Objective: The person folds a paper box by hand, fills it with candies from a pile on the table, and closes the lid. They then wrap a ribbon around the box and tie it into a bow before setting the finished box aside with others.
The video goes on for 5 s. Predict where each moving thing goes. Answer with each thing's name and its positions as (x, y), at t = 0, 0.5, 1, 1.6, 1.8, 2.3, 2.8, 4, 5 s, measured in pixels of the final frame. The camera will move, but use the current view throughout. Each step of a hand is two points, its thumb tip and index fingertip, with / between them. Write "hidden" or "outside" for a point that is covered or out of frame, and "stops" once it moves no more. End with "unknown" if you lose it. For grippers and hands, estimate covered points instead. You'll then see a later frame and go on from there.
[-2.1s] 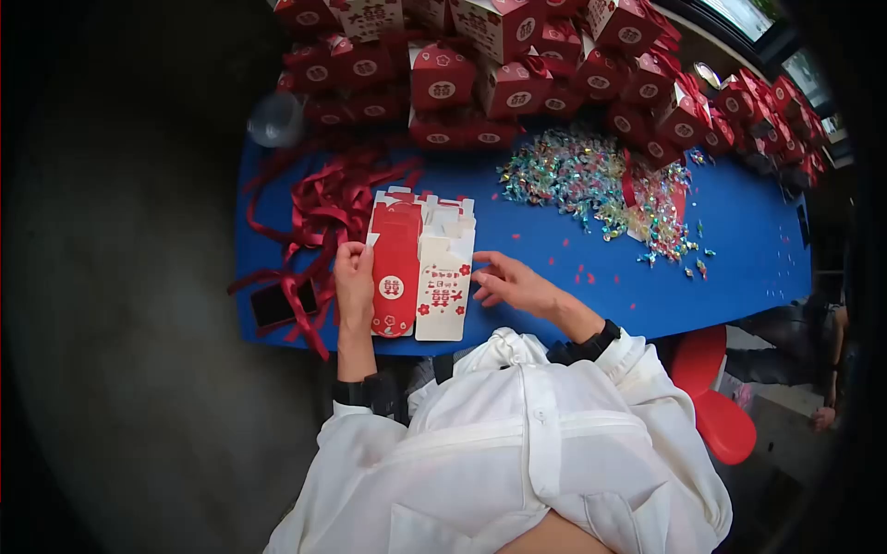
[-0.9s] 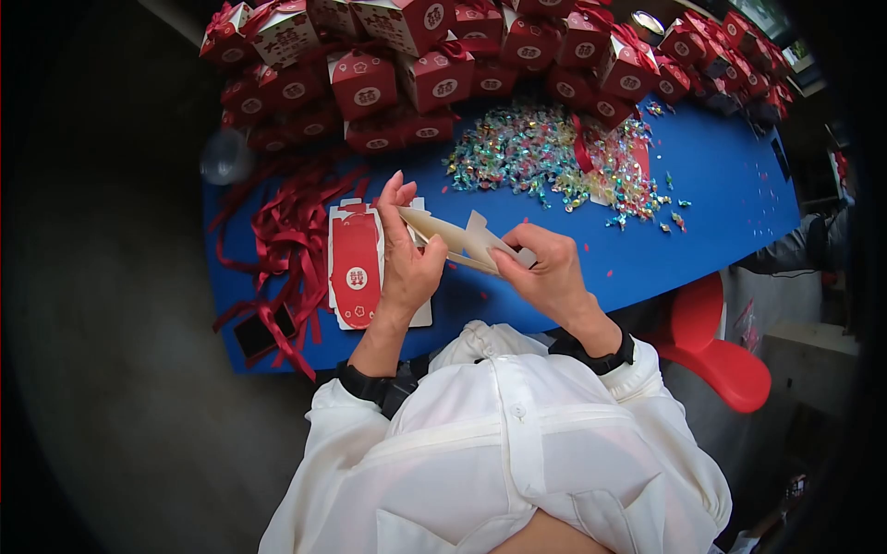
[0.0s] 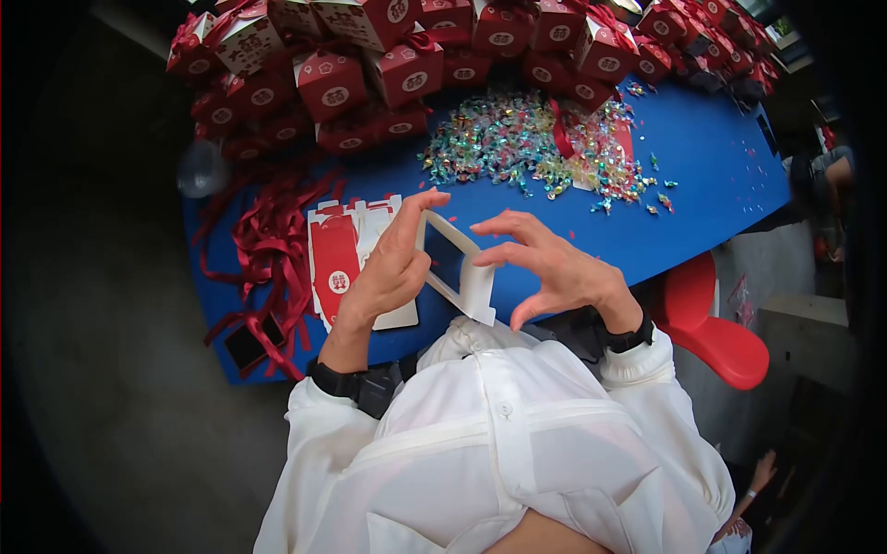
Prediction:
red and white paper gift box: (452, 263) (440, 257) (464, 250) (489, 229) (489, 230) (499, 234) (478, 235) (481, 240) (477, 248)
left hand: (414, 257)/(443, 194) (433, 242)/(472, 187) (433, 232)/(465, 179) (477, 243)/(473, 179) (485, 254)/(465, 183) (480, 243)/(471, 197) (464, 242)/(455, 189) (469, 229)/(462, 189) (484, 297)/(451, 201)
right hand: (513, 330)/(486, 260) (496, 306)/(487, 257) (475, 285)/(489, 258) (498, 246)/(510, 210) (503, 245)/(509, 206) (492, 254)/(512, 213) (496, 258)/(495, 221) (493, 259)/(481, 225) (488, 235)/(501, 209)

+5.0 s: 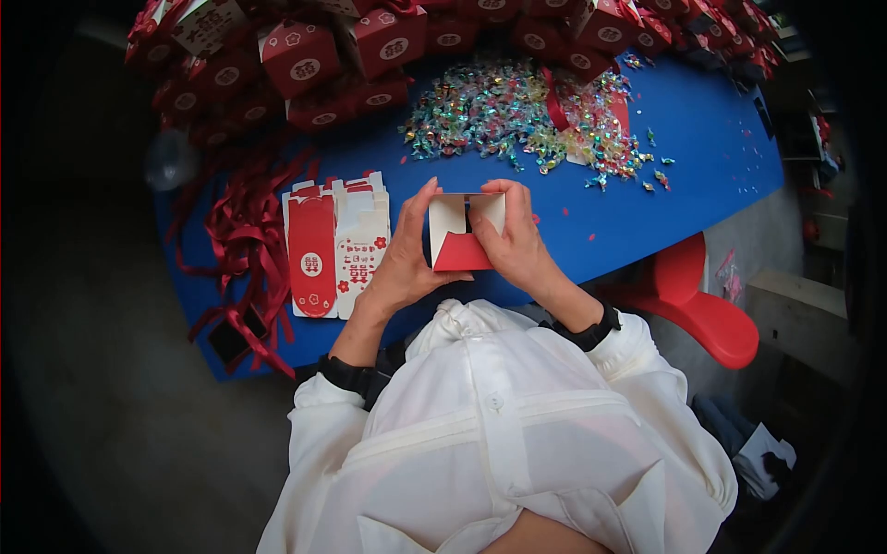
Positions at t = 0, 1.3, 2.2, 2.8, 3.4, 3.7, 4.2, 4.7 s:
red and white paper gift box: (466, 231) (463, 240) (480, 250) (459, 237) (483, 233) (447, 212) (446, 221) (444, 220)
left hand: (474, 282)/(436, 180) (453, 298)/(446, 185) (474, 311)/(477, 195) (461, 251)/(434, 183) (426, 234)/(423, 217) (393, 243)/(409, 205) (398, 224)/(405, 209) (393, 215)/(397, 201)
right hand: (478, 216)/(491, 188) (476, 227)/(445, 185) (487, 243)/(469, 191) (519, 168)/(491, 148) (512, 212)/(506, 194) (556, 164)/(553, 144) (597, 136)/(607, 125) (601, 58)/(599, 43)

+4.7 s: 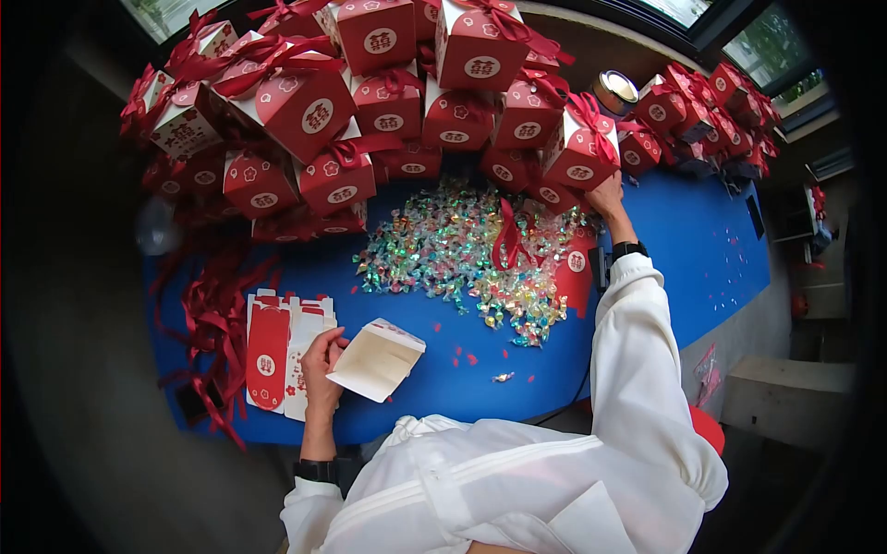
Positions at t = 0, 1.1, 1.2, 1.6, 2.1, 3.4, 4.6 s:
flat red and white box blank: (567, 271) (562, 266) (563, 268) (551, 284) (432, 275) (291, 365) (291, 365)
red satin ribbon: (509, 238) (509, 238) (509, 238) (509, 238) hidden (642, 240) (586, 261)
left hand: (338, 341)/(343, 328) (338, 339)/(346, 327) (337, 339)/(346, 327) (339, 339)/(348, 330) (307, 343)/(300, 305) (370, 395)/(374, 308) (401, 404)/(372, 332)
right hand: (581, 178)/(583, 160) (574, 265)/(602, 260) (565, 266)/(576, 259) (579, 285)/(586, 268) (494, 307)/(494, 273) (679, 278)/(664, 256) (460, 344)/(467, 325)

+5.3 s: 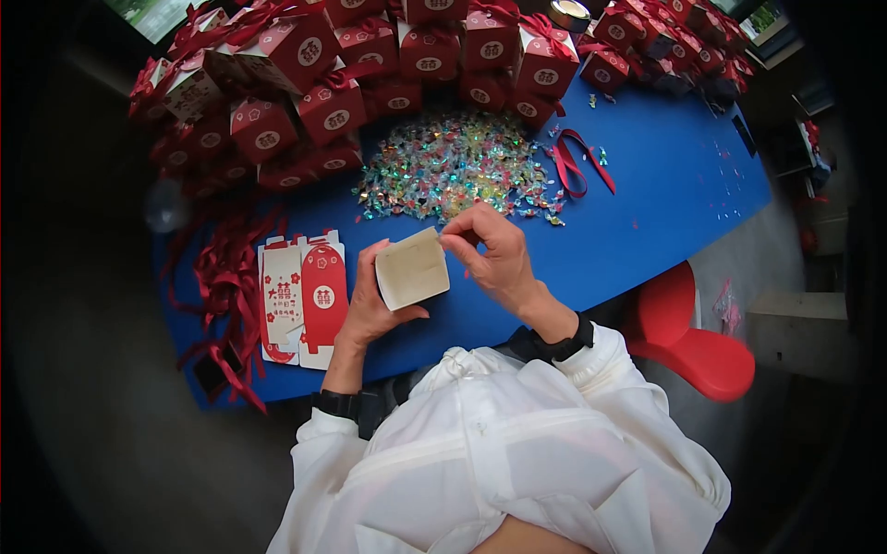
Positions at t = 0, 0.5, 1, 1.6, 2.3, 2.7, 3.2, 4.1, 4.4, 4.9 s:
red and white paper gift box: (412, 270) (414, 269) (415, 271) (417, 270) (416, 269) (412, 268) (408, 250) (408, 243) stops
pink wrapped candy: (441, 235) (410, 258) (408, 270) (407, 285) (407, 282) (407, 281) hidden hidden hidden hidden
pink wrapped candy: hidden (471, 223) (422, 257) (407, 259) (406, 267) hidden hidden hidden hidden hidden
yellow wrapped candy: hidden hidden hidden (463, 222) (409, 255) (400, 267) hidden hidden hidden hidden
orange wrapped candy: hidden hidden hidden hidden (433, 249) (424, 265) (420, 254) (419, 251) stops
left hand: (431, 317)/(385, 239) (438, 316)/(392, 241) (439, 316)/(394, 243) (438, 318)/(392, 245) (439, 316)/(392, 244) (434, 314)/(387, 244) (428, 296)/(384, 226) (426, 287)/(386, 220) unknown
right hand: (445, 243)/(453, 233) (478, 244)/(477, 226) (437, 266)/(446, 254) (461, 235)/(463, 222) (437, 256)/(434, 241) (464, 237)/(461, 224) (441, 206)/(440, 195) (429, 225)/(430, 210) (470, 205)/(476, 199) (486, 222)/(489, 212)

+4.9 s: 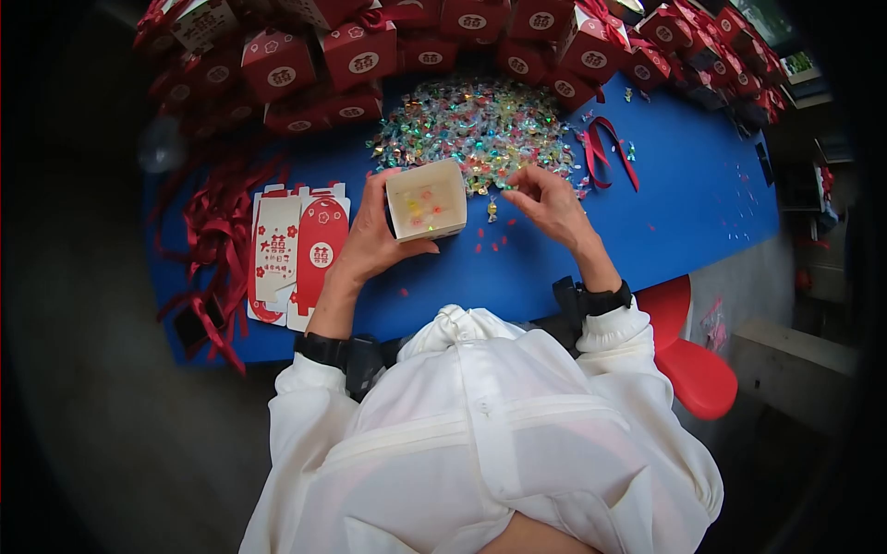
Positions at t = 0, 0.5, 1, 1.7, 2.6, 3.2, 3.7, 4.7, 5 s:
red and white paper gift box: (425, 201) (427, 201) (429, 208) (430, 207) (428, 214) (432, 213) (430, 215) (426, 228) (424, 232)
blue wrapped candy: hidden hidden hidden hidden hidden hidden hidden (465, 190) (433, 248)
right hand: (511, 196)/(515, 186) (491, 209)/(497, 197) (482, 180)/(487, 164) (463, 207)/(463, 198) (468, 191)/(468, 179) (460, 197)/(472, 190) (484, 202)/(487, 185) (469, 204)/(467, 191) (475, 192)/(474, 173)

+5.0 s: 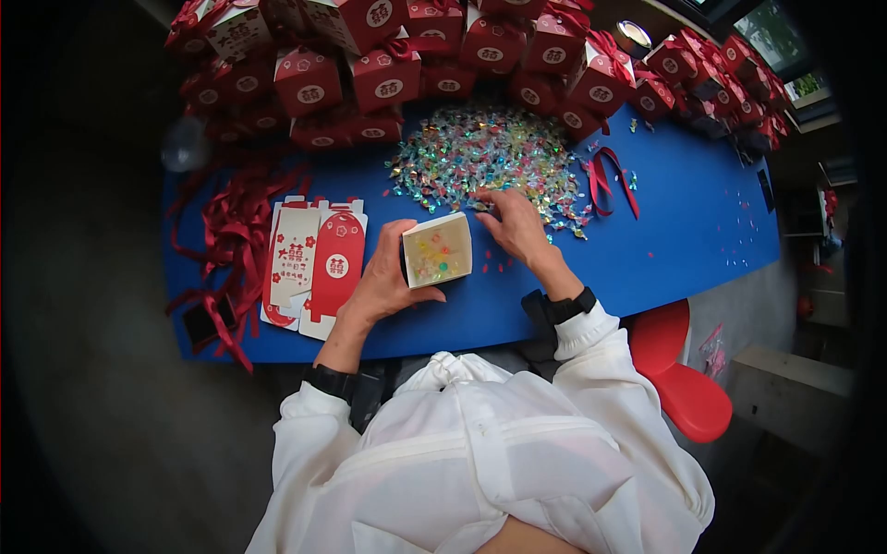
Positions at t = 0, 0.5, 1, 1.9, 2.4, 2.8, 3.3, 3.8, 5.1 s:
right hand: (485, 216)/(485, 197) (472, 231)/(477, 221) (466, 196)/(479, 195) (479, 223)/(487, 213) (457, 210)/(457, 200) (458, 230)/(459, 218) (468, 212)/(471, 194) (475, 209)/(474, 201) (471, 214)/(477, 207)

